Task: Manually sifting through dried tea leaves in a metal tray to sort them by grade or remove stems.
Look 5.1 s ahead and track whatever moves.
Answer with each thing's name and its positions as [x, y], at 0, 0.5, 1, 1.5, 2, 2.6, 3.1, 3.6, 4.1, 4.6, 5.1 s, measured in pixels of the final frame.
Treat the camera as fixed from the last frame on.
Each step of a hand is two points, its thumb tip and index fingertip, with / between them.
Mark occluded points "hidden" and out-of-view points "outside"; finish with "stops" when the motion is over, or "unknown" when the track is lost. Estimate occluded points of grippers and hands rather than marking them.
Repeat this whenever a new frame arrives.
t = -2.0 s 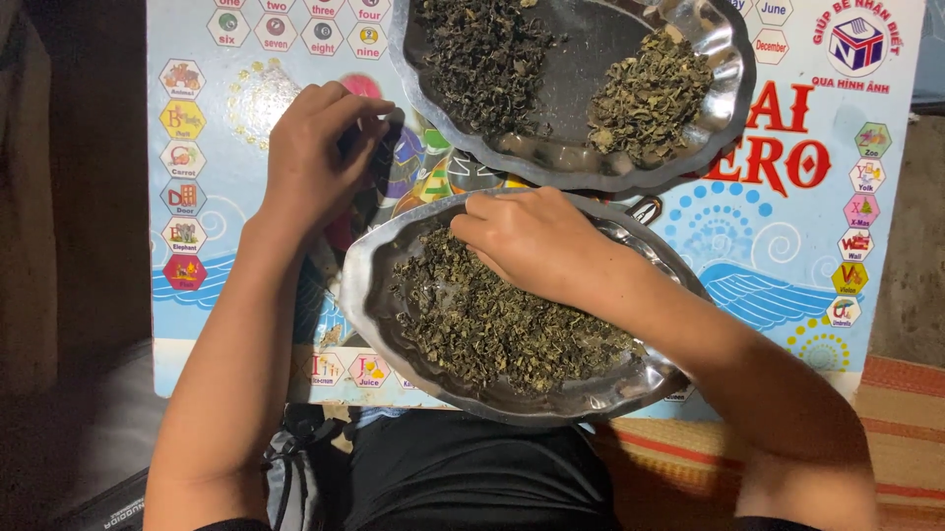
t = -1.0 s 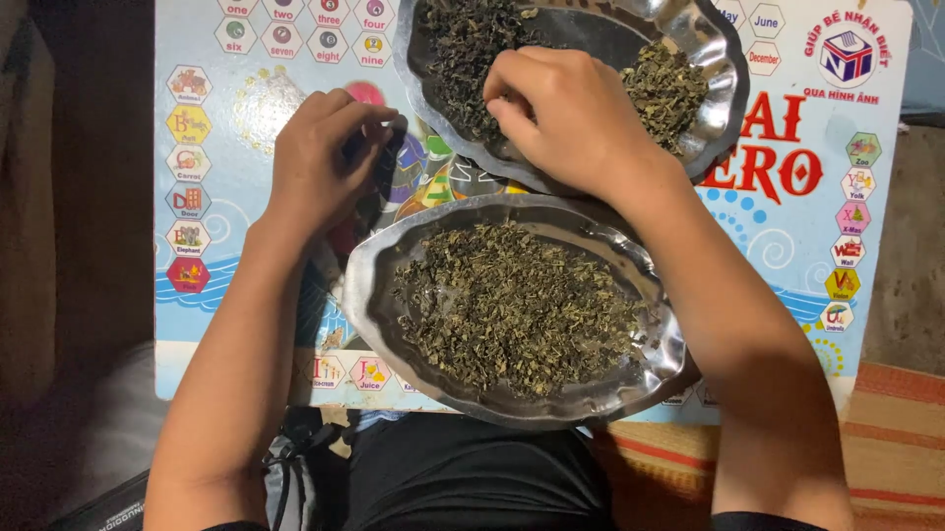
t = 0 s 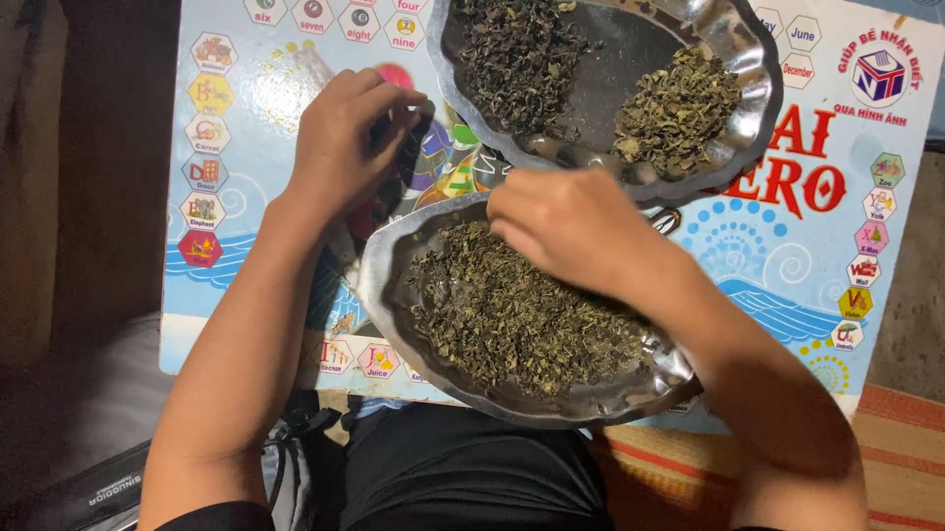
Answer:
heap of small dried tea leaves: [514, 313] [514, 313] [514, 313] [514, 313] [514, 313] [514, 313] [526, 288] [534, 288] [543, 290] [545, 285] [556, 282]
left hand: [409, 115]/[419, 104] [413, 112]/[423, 101] [413, 116]/[428, 101] [414, 117]/[428, 102] [414, 117]/[431, 102] [415, 118]/[428, 104] [538, 362]/[545, 321] [499, 327]/[520, 295] [509, 369]/[524, 345] [530, 375]/[549, 352] [536, 367]/[550, 346]
right hand: [495, 224]/[498, 221] [560, 149]/[569, 144] [557, 321]/[561, 312] [572, 275]/[555, 265] [597, 241]/[582, 237] [581, 93]/[568, 82] [570, 323]/[576, 306] [573, 308]/[574, 297] [611, 338]/[614, 311] [594, 293]/[601, 262] [577, 286]/[578, 269]

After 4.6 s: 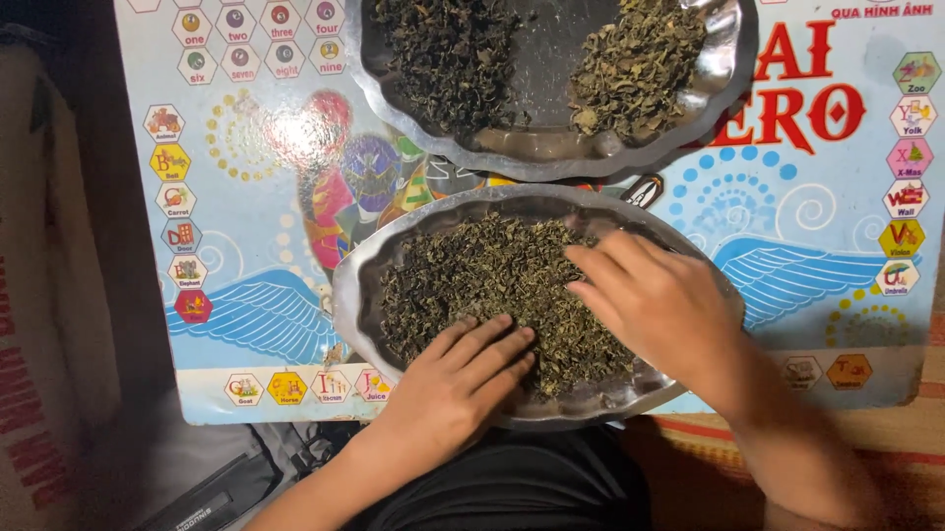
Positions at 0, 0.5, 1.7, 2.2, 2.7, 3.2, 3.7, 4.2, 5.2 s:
heap of small dried tea leaves: [505, 292] [498, 294] [458, 321] stops
left hand: [512, 385]/[531, 357] [505, 382]/[518, 356] [314, 78]/[331, 73] [319, 82]/[335, 75] stops
right hand: [571, 287]/[571, 253] [551, 283]/[547, 265] [517, 200]/[521, 206] [443, 142]/[465, 146] [452, 301]/[469, 289] [470, 288]/[477, 283] [474, 136]/[478, 145] [464, 108]/[469, 110] [435, 254]/[446, 270]

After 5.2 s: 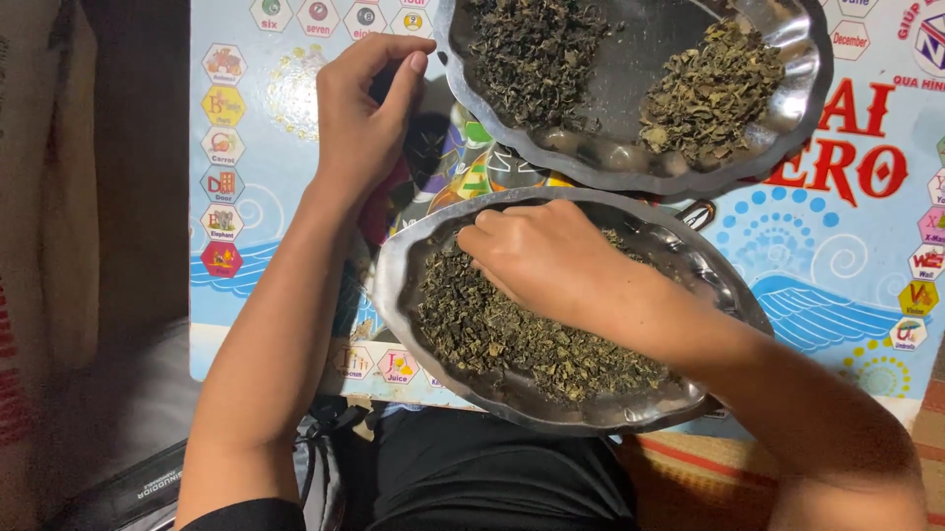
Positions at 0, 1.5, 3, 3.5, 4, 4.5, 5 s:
right hand: [490, 243]/[500, 261] [494, 247]/[467, 251] [507, 237]/[491, 243] [535, 87]/[533, 93] [454, 274]/[470, 258] [469, 246]/[482, 251] [540, 63]/[561, 55]

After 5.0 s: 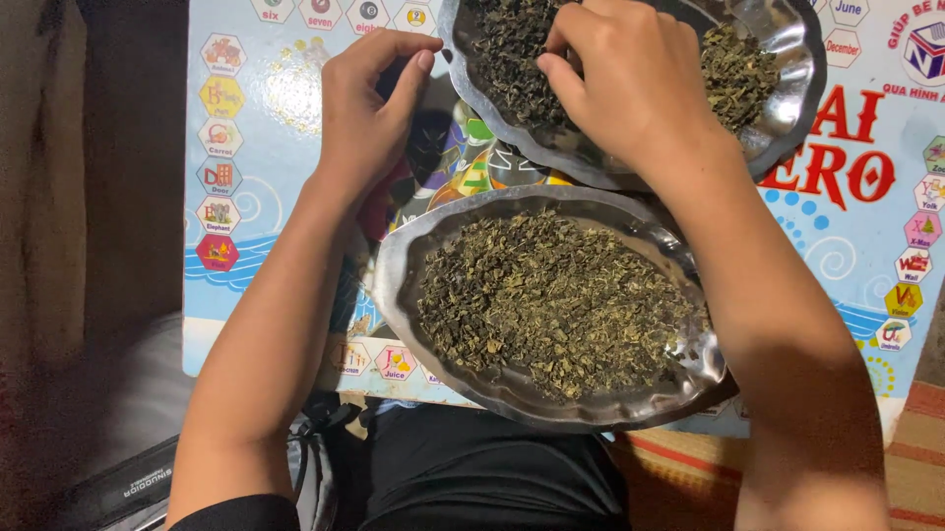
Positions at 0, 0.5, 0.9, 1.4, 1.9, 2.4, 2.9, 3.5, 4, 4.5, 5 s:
right hand: [546, 62]/[567, 55] [465, 260]/[476, 250] [461, 261]/[464, 260] [495, 239]/[499, 237] [549, 66]/[556, 62] [548, 296]/[556, 298] [565, 284]/[562, 278] [762, 165]/[745, 172] [581, 330]/[598, 327] [571, 335]/[576, 338] [572, 336]/[582, 334]

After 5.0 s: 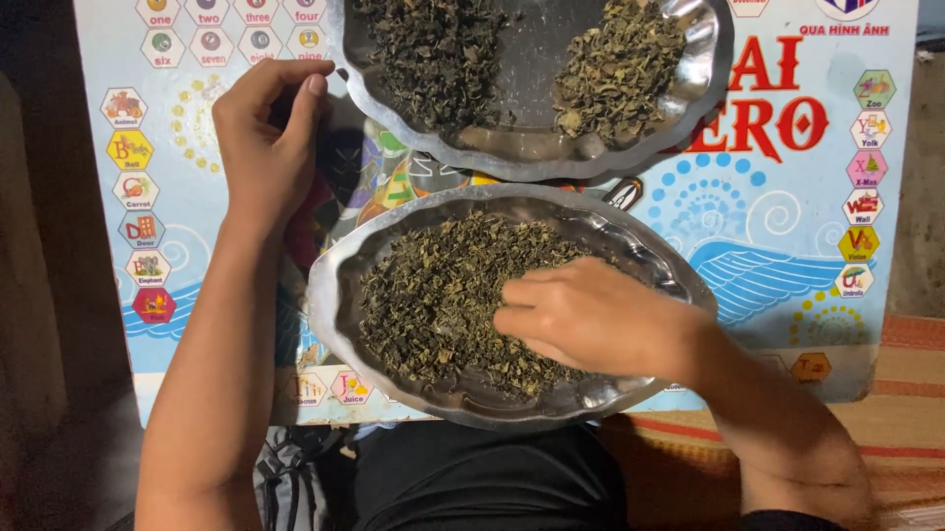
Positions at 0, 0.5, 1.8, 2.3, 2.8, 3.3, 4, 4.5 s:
right hand: [521, 335]/[529, 333] [562, 243]/[555, 254] [579, 239]/[575, 239] [581, 307]/[575, 302] [559, 270]/[552, 275] [668, 91]/[664, 110] [537, 305]/[546, 299] [551, 227]/[546, 238]

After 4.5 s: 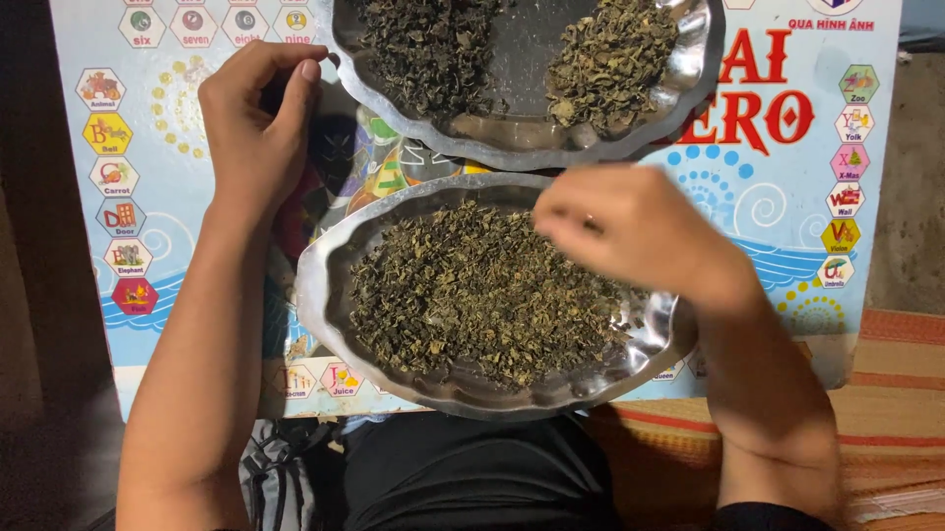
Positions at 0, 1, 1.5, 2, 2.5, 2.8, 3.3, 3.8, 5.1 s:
right hand: [544, 216]/[539, 228] [562, 330]/[571, 305] [559, 317]/[567, 317] [549, 301]/[568, 304] [678, 50]/[684, 28] [620, 147]/[603, 156] [551, 328]/[550, 326] [557, 279]/[553, 293] [529, 297]/[545, 297]

